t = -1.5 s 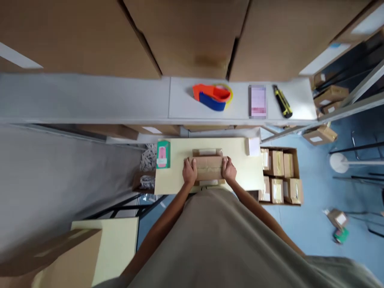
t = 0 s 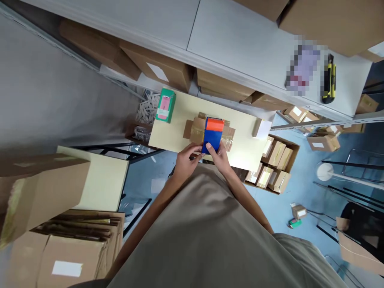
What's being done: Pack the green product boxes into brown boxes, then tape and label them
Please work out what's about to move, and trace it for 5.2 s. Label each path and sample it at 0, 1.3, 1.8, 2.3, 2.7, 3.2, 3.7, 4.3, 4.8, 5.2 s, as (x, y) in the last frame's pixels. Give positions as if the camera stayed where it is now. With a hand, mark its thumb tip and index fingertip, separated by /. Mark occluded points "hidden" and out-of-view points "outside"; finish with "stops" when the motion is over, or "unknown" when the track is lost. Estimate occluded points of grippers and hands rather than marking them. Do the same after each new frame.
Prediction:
small brown cardboard box: (202, 132) (202, 132) (202, 132) (202, 132) (202, 132) (202, 132) (202, 132) (220, 139) (214, 139) (214, 139)
orange and blue tape dispenser: (212, 135) (209, 149) (215, 137) (215, 136) (245, 145) (244, 145) (241, 147) (251, 123) (250, 38) (249, 50)
left hand: (204, 152)/(204, 150) (195, 134)/(195, 135) (190, 124)/(188, 127) (194, 125)/(190, 125) (194, 128)/(192, 128) (195, 128)/(192, 128) (198, 131)/(194, 129) (227, 122)/(225, 114) (259, 81)/(259, 59) (204, 121)/(199, 113)
right hand: (207, 143)/(207, 141) (206, 153)/(216, 155) (208, 140)/(220, 142) (206, 140)/(220, 143) (235, 148)/(246, 152) (240, 147)/(245, 146) (237, 149)/(241, 151) (247, 127)/(248, 129) (246, 47)/(252, 43) (244, 105)/(259, 91)

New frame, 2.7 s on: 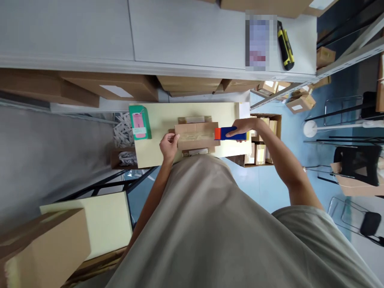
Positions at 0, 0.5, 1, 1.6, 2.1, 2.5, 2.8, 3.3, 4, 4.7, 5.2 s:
small brown cardboard box: (196, 135) (196, 135) (196, 135) (206, 136) (201, 138) (201, 138) (198, 135) (199, 130) (194, 128) (197, 129) (193, 139)
orange and blue tape dispenser: (231, 134) (232, 133) (230, 136) (231, 110) (197, 24) (200, 36) stops
left hand: (177, 134)/(175, 135) (178, 135)/(176, 136) (182, 137)/(177, 136) (205, 119)/(200, 112) (219, 70)/(211, 46) (183, 125)/(176, 119) (186, 139)/(180, 136) (182, 135)/(181, 138) (173, 130)/(170, 122) (187, 145)/(179, 129) (186, 156)/(170, 144)
right hand: (222, 140)/(234, 139) (229, 136)/(232, 134) (227, 138)/(231, 139) (226, 117)/(228, 118) (195, 37)/(199, 30) (215, 97)/(225, 78) (211, 134)/(221, 126) (219, 132)/(217, 130) (216, 123)/(215, 122) (209, 134)/(220, 126) (215, 131)/(213, 136)

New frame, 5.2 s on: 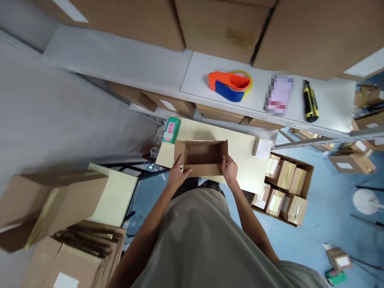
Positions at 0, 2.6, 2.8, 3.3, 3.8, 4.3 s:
small brown cardboard box: (203, 157) (53, 235) stops
small clear plastic bag: hidden (69, 199) (35, 212) (77, 220) (54, 233) (54, 233)
left hand: (191, 169)/(183, 153) (59, 240)/(55, 238) (54, 241)/(53, 239) (50, 240)/(49, 238) (55, 240)/(53, 238) (54, 241)/(53, 238)
right hand: (225, 157)/(223, 161) (68, 201)/(75, 196) (42, 207)/(50, 202) (83, 214)/(89, 212) (64, 205)/(67, 202) (64, 202)/(67, 201)

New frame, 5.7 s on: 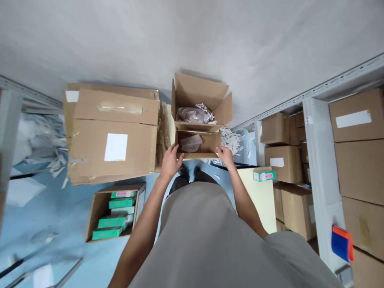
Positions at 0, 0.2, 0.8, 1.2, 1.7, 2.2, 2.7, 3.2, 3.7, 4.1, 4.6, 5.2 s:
small brown cardboard box: (198, 145) (200, 146) (255, 182) (273, 209) (272, 210) (281, 215) (286, 218) (285, 218) (285, 218) (285, 217) (279, 207) (210, 148)
green product box with pink picture: (265, 175) (265, 175) (265, 175) (265, 175) (265, 175) (273, 177) (283, 180) (287, 219) (270, 208) (276, 210) (273, 203) (210, 143)
small clear plastic bag: (191, 143) (196, 145) (255, 181) (279, 208) (280, 211) (280, 211) (280, 211) hidden hidden hidden hidden hidden
left hand: (182, 153)/(179, 145) (185, 155)/(182, 146) (246, 172)/(248, 167) (267, 197)/(269, 193) (275, 191)/(271, 189) unknown
right hand: (217, 147)/(218, 154) (222, 149)/(222, 157) (260, 198)/(259, 207) (275, 226)/(271, 228) (275, 231)/(272, 229) (284, 240)/(281, 236) (294, 241)/(287, 235) (288, 234)/(299, 230) (272, 220)/(274, 212) (281, 231)/(278, 233) (278, 222)/(276, 222) (229, 154)/(229, 156)

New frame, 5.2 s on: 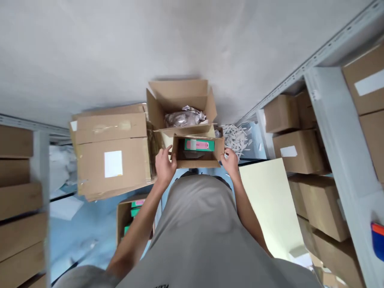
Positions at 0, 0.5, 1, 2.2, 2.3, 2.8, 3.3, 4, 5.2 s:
small brown cardboard box: (197, 150) (182, 146) (174, 143) (175, 141) (175, 141) (175, 141) (175, 141) (177, 146) (294, 216)
green product box with pink picture: (199, 145) (183, 141) (181, 139) (181, 139) (181, 139) (181, 139) (181, 139) (183, 141) (288, 211)
crinkled clear plastic wrap: (182, 119) (182, 119) (174, 118) (190, 149) (189, 150) (186, 141) (187, 146) (181, 147) (274, 199)
left hand: (174, 154)/(173, 146) (161, 152)/(154, 143) (161, 144)/(143, 133) (166, 148)/(168, 149) (162, 148)/(167, 150) (172, 148)/(175, 144) (171, 147)/(175, 140) (158, 151)/(155, 150) (279, 191)/(278, 191)
right hand: (222, 154)/(223, 155) (195, 125)/(197, 126) (178, 110)/(177, 112) (201, 145)/(207, 133) (201, 141)/(205, 130) (196, 143)/(194, 140) (195, 147)/(194, 146) (208, 142)/(210, 143) (292, 230)/(290, 229)

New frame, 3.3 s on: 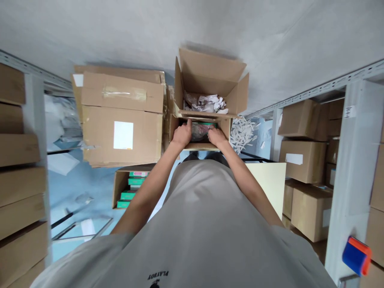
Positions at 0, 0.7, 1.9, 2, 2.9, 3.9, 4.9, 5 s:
small brown cardboard box: (200, 133) (201, 134) (285, 216) (284, 215) (276, 208) (283, 221) (291, 226) (291, 226)
orange and blue tape dispenser: (356, 255) (356, 255) (356, 255) (356, 255) (356, 255) (356, 255) (296, 234) (295, 232)
green product box with pink picture: (203, 128) (202, 128) (279, 211) (279, 210) hidden hidden hidden hidden
crinkled clear plastic wrap: (200, 131) (196, 132) (269, 198) (269, 197) hidden hidden hidden hidden
left hand: (187, 131)/(191, 123) (176, 132)/(172, 131) (279, 194)/(278, 194) (278, 193)/(277, 193) (271, 198)/(280, 194) (297, 216)/(303, 217) (292, 233)/(289, 230) (290, 232)/(287, 228)
right hand: (211, 135)/(208, 134) (227, 135)/(228, 136) (278, 226)/(276, 226) (280, 223)/(282, 224) (275, 217)/(274, 216) (326, 245)/(332, 242) (301, 238)/(287, 226) (299, 237)/(288, 226)

